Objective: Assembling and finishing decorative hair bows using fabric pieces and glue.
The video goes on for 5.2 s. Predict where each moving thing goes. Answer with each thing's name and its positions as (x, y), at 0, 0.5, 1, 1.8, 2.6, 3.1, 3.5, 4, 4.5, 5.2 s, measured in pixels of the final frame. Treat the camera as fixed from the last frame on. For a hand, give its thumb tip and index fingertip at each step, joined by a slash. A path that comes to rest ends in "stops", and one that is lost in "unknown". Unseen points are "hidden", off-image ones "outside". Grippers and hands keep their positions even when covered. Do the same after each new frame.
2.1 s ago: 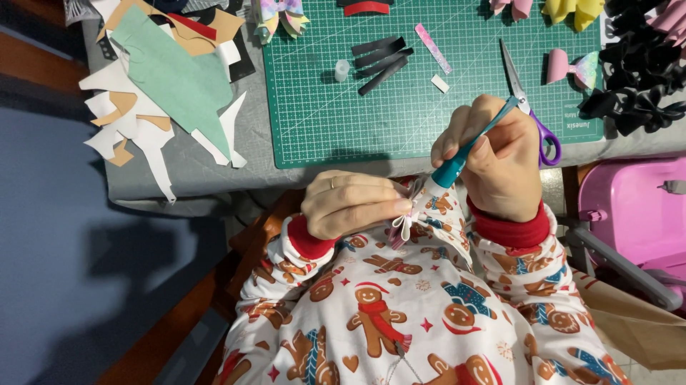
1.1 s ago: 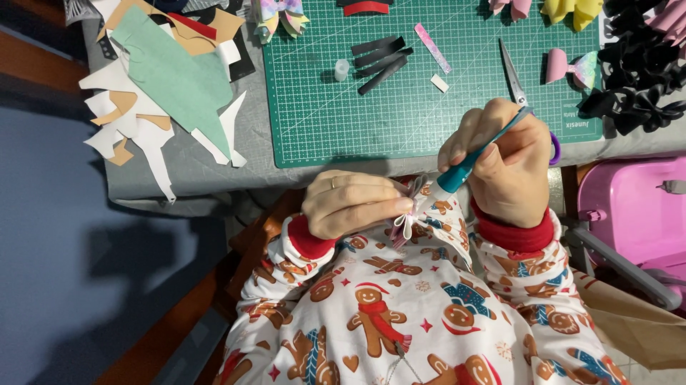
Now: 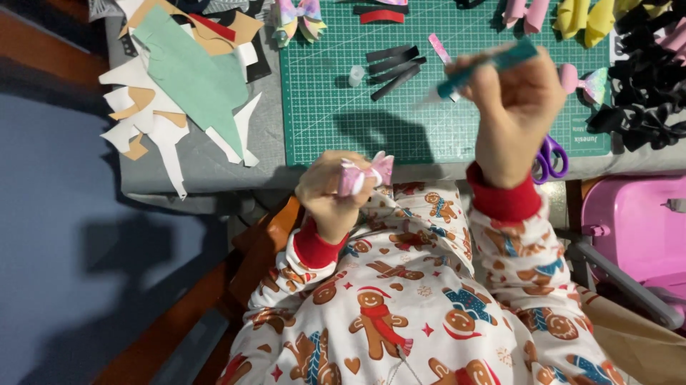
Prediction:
teal glue tube: (478, 72) (366, 56) (354, 62) (362, 74) stops
pink and white layered hair bow: (366, 173) (350, 165) (358, 163) (386, 162) (392, 166) (390, 166) (392, 159) (402, 145) stops
left hand: (370, 175)/(364, 170) (353, 164)/(351, 167) (361, 163)/(362, 163) (389, 167)/(392, 158) (399, 176)/(399, 162) (401, 172)/(402, 158) (398, 163)/(405, 149) (401, 148)/(405, 137) (403, 157)/(408, 145) (402, 153)/(408, 143)
right hand: (485, 63)/(495, 51) (380, 51)/(383, 40) (360, 67)/(366, 48) (399, 173)/(405, 152) (408, 175)/(419, 164) (407, 177)/(422, 166) (409, 173)/(428, 159) (424, 155)/(437, 136) (414, 137)/(415, 137) (413, 137)/(413, 135)

